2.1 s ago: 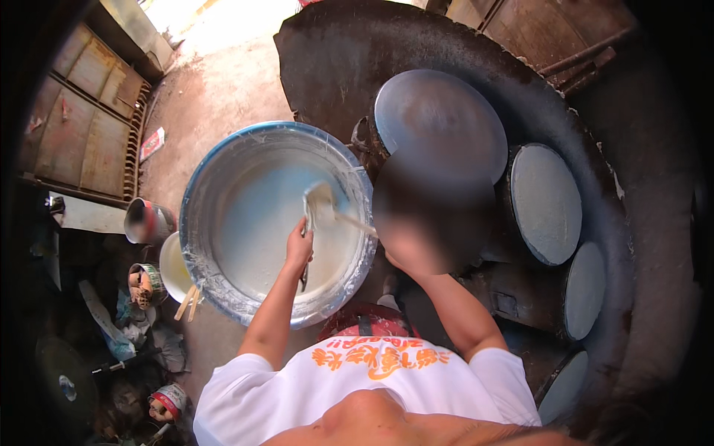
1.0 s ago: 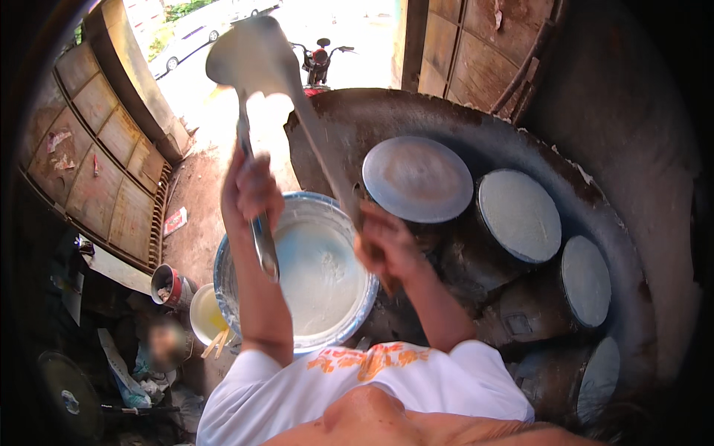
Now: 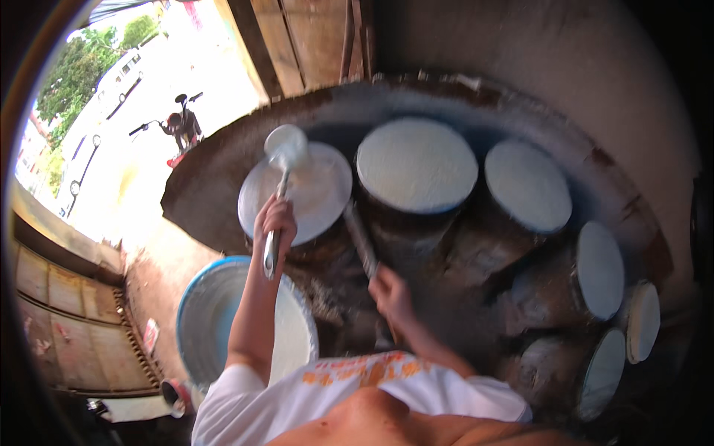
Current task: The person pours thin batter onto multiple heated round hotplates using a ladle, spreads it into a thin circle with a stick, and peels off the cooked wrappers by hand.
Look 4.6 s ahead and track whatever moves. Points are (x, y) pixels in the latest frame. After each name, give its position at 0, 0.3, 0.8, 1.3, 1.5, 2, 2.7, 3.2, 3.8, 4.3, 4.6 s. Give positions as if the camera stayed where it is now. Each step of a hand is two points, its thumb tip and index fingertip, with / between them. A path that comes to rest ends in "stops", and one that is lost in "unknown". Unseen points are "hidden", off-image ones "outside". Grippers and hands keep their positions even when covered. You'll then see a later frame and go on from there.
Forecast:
metal ladle: (281, 192) (301, 185) (282, 168) (266, 181) (264, 191) (251, 210) (252, 216) (248, 213) (243, 226) (243, 194) (204, 233)
flat wooden spreading stick: (369, 262) (350, 228) (349, 188) (316, 193) (338, 185) (313, 176) (288, 182) (276, 191) (302, 185) (299, 204) (253, 237)
left hand: (274, 193)/(267, 211) (296, 184)/(291, 198) (281, 165)/(278, 170) (267, 179)/(268, 177) (269, 193)/(263, 182) (258, 212)/(251, 202) (253, 227)/(262, 240) (249, 230)/(257, 245) (242, 233)/(250, 247) (236, 208)/(250, 223) (194, 255)/(212, 266)
right hand: (367, 276)/(368, 261) (349, 254)/(354, 240) (356, 232)/(350, 215) (326, 220)/(320, 209) (351, 217)/(346, 209) (333, 197)/(326, 192) (321, 191)/(311, 192) (314, 194)/(303, 196) (342, 177)/(326, 176) (338, 201)/(329, 203) (265, 250)/(266, 245)

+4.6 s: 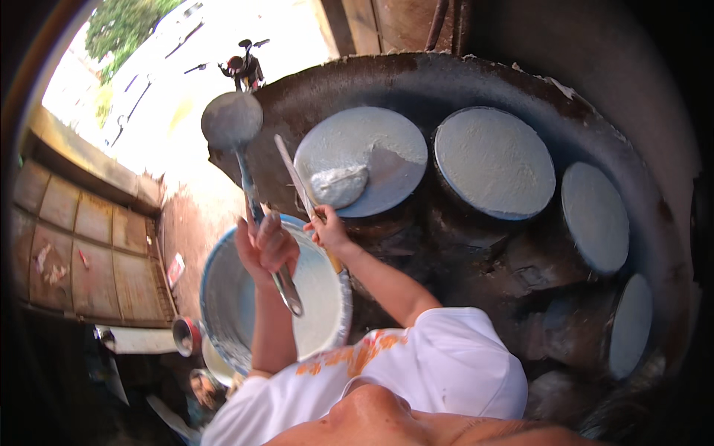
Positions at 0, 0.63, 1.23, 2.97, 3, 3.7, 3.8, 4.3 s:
metal ladle: (252, 195) (220, 240) (317, 184) (407, 293) (424, 325) outside outside outside
flat wooden spreading stick: (306, 201) (339, 230) (412, 196) (405, 253) (403, 279) outside outside outside
left hand: (235, 219)/(255, 234) (231, 265)/(220, 233) (327, 202)/(313, 173) (394, 279)/(360, 322) (406, 314)/(369, 358) outside outside outside
right hand: (317, 217)/(319, 211) (344, 245)/(344, 238) (431, 226)/(427, 217) (408, 296)/(413, 283) (408, 316)/(413, 303) outside outside outside

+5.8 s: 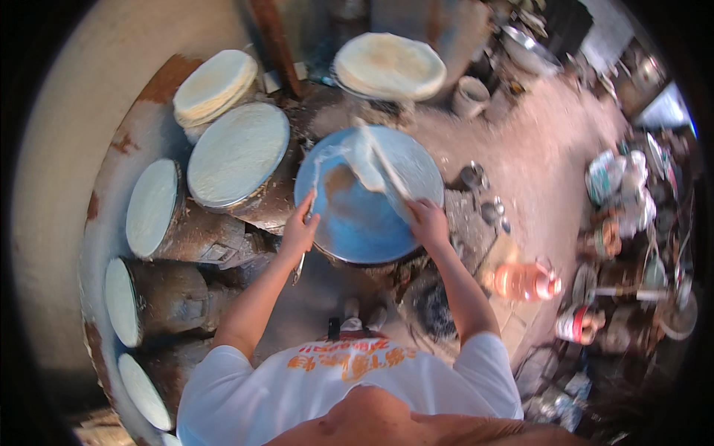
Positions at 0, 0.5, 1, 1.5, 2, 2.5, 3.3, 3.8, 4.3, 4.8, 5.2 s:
metal ladle: (311, 206) (323, 229) (335, 264) (306, 251) (267, 224) (214, 229) (290, 240) (344, 230) (333, 226) (346, 254) (231, 340)
flat wooden spreading stick: (390, 176) (367, 180) (382, 208) (379, 206) (381, 220) (335, 248) (381, 257) (416, 249) (393, 247) (349, 226) (342, 248)
left hand: (318, 218)/(313, 193) (321, 261)/(318, 237) (327, 294)/(329, 269) (307, 288)/(302, 263) (272, 260)/(267, 230) (219, 267)/(215, 230) (296, 269)/(294, 233) (348, 251)/(349, 216) (341, 223)/(336, 223) (344, 253)/(334, 270) (231, 366)/(241, 385)
right hand: (418, 219)/(411, 204) (414, 220)/(404, 209) (428, 226)/(421, 217) (434, 229)/(423, 216) (382, 276)/(383, 264) (322, 261)/(331, 255) (367, 283)/(370, 271) (418, 285)/(426, 269) (409, 283)/(409, 268) (386, 273)/(390, 258) (374, 289)/(371, 281)

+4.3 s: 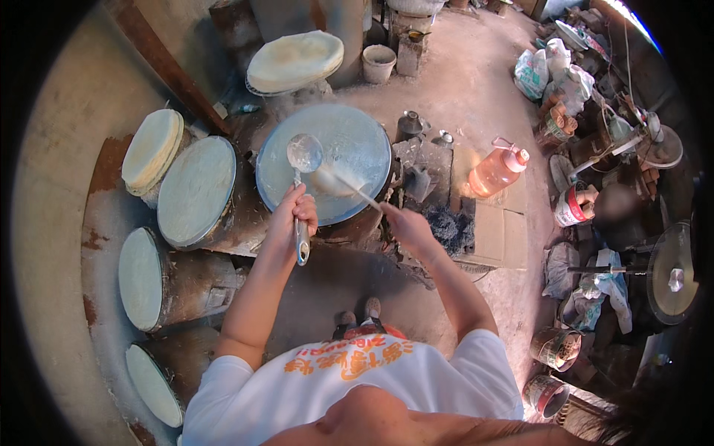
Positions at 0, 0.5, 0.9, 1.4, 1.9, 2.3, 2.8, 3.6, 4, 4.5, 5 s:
metal ladle: (299, 192) (323, 214) (257, 343) outside hidden hidden hidden hidden hidden hidden hidden
flat wooden spreading stick: (363, 196) (316, 196) (320, 221) (243, 409) (180, 234) (191, 231) (190, 235) (240, 119) (244, 108) (246, 109) (184, 132)
thin round cooked wrapper: (196, 190) (196, 190) (196, 190) (196, 190) (196, 190) (196, 190) (196, 190) (183, 176) (155, 139) (156, 145) (146, 158)
left hand: (305, 185)/(301, 188) (321, 214)/(320, 232) (269, 371)/(288, 386) outside outside (149, 386)/(149, 384) (193, 257)/(192, 252) (177, 204)/(172, 203) (123, 141)/(122, 145) (136, 177)/(136, 180) (148, 201)/(148, 200)
right hand: (393, 219)/(387, 207) (368, 219)/(365, 206) (367, 241)/(360, 237) (271, 386)/(257, 381) (218, 230)/(208, 222) (227, 216)/(220, 209) (229, 221)/(223, 215) (258, 172)/(261, 170) (253, 149)/(253, 150) (251, 156)/(252, 155) (209, 167)/(209, 162)

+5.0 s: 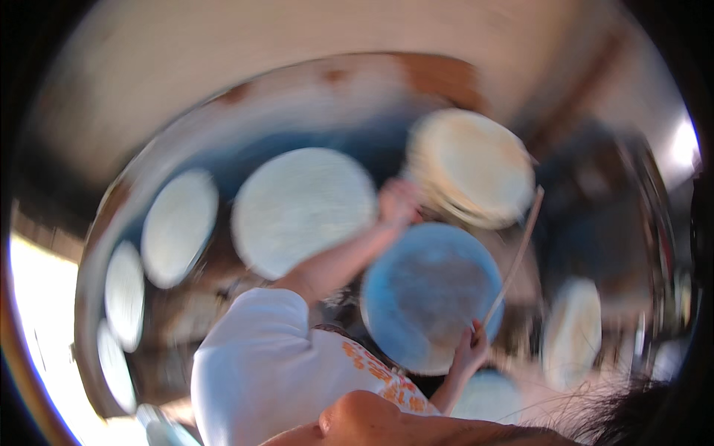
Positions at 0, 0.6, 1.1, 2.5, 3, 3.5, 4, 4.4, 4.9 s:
metal ladle: hidden (156, 426) (198, 444) hidden (126, 438) (314, 439) (424, 354) (452, 315) (442, 264)
flat wooden spreading stick: (513, 268) (180, 358) (168, 426) outside (165, 434) (362, 430) (441, 372) (435, 369) (460, 334)
left hand: (412, 201)/(414, 200) (159, 422)/(155, 424) (200, 445)/(198, 443) unknown
right hand: (467, 331)/(474, 323) (227, 378)/(219, 370) (171, 425)/(173, 422) outside outside/(178, 440) outside/(360, 437) (401, 381)/(418, 377) (393, 381)/(410, 376) (415, 364)/(429, 357)

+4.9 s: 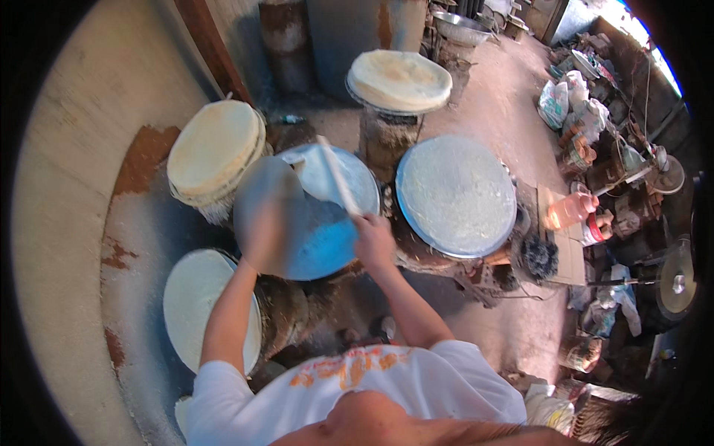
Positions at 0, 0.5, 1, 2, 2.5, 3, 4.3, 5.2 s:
metal ladle: (273, 195) (268, 220) (278, 266) (317, 272) (308, 310) (286, 285) (273, 329) (328, 251)
flat wooden spreading stick: (344, 190) (351, 196) (340, 165) (299, 219) (336, 206) (338, 211) (374, 244) (388, 220)
left hand: (281, 215)/(279, 192) (278, 243)/(270, 222) (300, 278)/(279, 266) (345, 300)/(328, 282) (338, 327)/(312, 313) (297, 300)/(283, 283) (307, 354)/(271, 330) (323, 249)/(324, 266)
right hand: (366, 237)/(362, 223) (376, 231)/(366, 218) (380, 188)/(368, 184) (338, 207)/(326, 208) (386, 182)/(371, 182) (383, 195)/(371, 196) (385, 265)/(380, 254) (419, 234)/(407, 227)

